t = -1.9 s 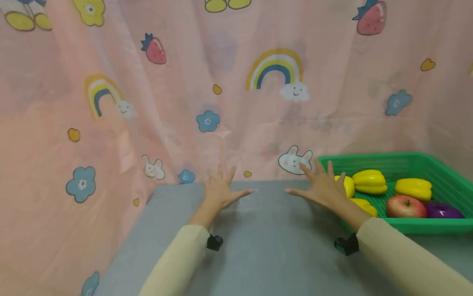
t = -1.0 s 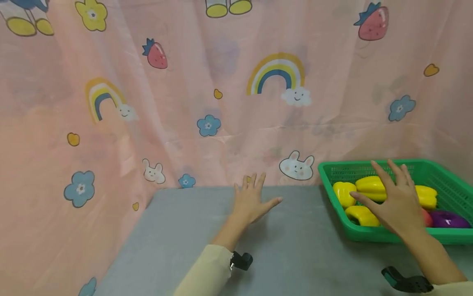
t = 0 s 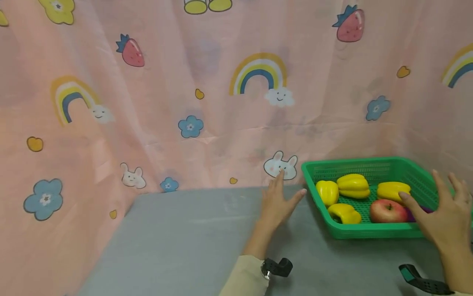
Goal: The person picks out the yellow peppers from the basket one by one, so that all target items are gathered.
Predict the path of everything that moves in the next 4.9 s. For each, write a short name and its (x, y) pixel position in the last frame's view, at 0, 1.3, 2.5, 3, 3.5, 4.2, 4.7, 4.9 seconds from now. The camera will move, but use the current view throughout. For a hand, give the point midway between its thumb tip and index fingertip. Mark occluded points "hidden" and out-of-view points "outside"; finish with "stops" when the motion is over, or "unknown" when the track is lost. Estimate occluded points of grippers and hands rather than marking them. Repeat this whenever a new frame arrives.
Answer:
green plastic basket: (378, 197) (379, 197) (362, 192) (342, 187) (318, 186) (283, 188) (270, 191) (270, 194)
yellow bell pepper: (345, 215) (344, 214) (328, 210) (308, 207) (284, 207) (246, 206) (234, 208) (234, 210)
yellow bell pepper: (327, 192) (326, 192) (312, 188) (294, 185) (272, 187) (240, 186) (231, 188) (230, 190)
left hand: (300, 178) (326, 200) (311, 195) (292, 193) (267, 194) (228, 194) (216, 196) (216, 198)
right hand: (427, 181) (452, 192) (436, 194) (409, 191) (380, 186) (340, 190) (325, 198) (323, 199)

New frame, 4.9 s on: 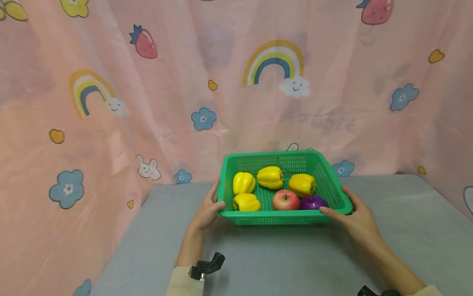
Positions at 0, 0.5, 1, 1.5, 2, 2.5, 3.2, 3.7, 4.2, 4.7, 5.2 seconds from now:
left hand: (229, 191) (229, 192) (229, 192) (229, 192) (227, 184) (241, 176) (258, 189) (259, 197) (261, 193) (261, 200) (263, 196)
right hand: (340, 195) (342, 189) (343, 174) (343, 179) stops

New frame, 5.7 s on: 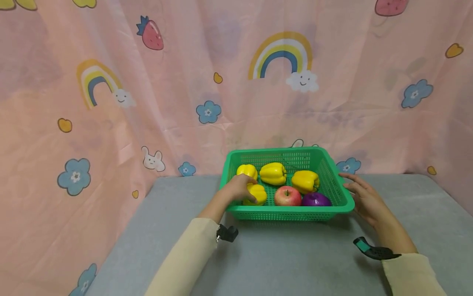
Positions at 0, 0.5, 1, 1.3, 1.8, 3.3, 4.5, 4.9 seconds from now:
yellow bell pepper: (255, 195) (257, 194) (259, 193) (261, 195) (259, 192) (261, 190) (255, 176) (240, 172)
left hand: (264, 190) (267, 187) (272, 184) (270, 189) (267, 185) (272, 184) (265, 163) (248, 164)

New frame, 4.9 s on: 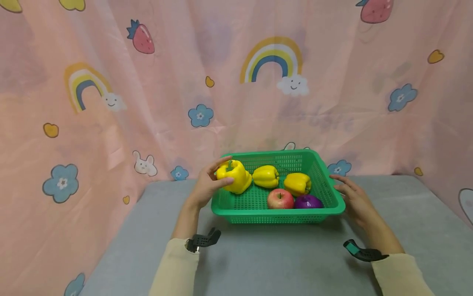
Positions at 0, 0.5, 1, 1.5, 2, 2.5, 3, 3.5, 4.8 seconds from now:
yellow bell pepper: (232, 176) (209, 170) (200, 173) (191, 173) (198, 180) (202, 185) stops
left hand: (240, 167) (215, 165) (208, 166) (198, 167) (207, 174) (212, 179) stops

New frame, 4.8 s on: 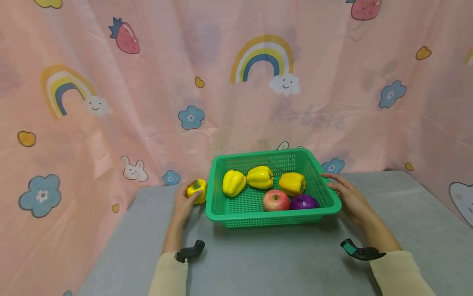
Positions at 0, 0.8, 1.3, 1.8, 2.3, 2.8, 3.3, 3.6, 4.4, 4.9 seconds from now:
left hand: (206, 184) (198, 177) (206, 169) (226, 166) (240, 161) (248, 164) (247, 168) (246, 170) (247, 175) (249, 177)

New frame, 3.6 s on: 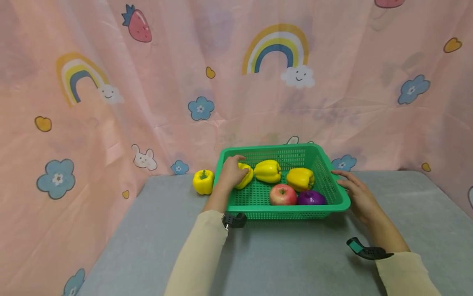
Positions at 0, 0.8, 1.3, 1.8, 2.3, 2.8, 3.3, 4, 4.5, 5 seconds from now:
yellow bell pepper: (242, 175) (244, 176) (245, 178) (245, 177) (245, 178) (247, 172) (238, 168) (212, 168) (197, 166) (186, 167)
left hand: (254, 163) (254, 168) (256, 170) (257, 170) (258, 172) (258, 166) (247, 161) (221, 162) (206, 162) (195, 163)

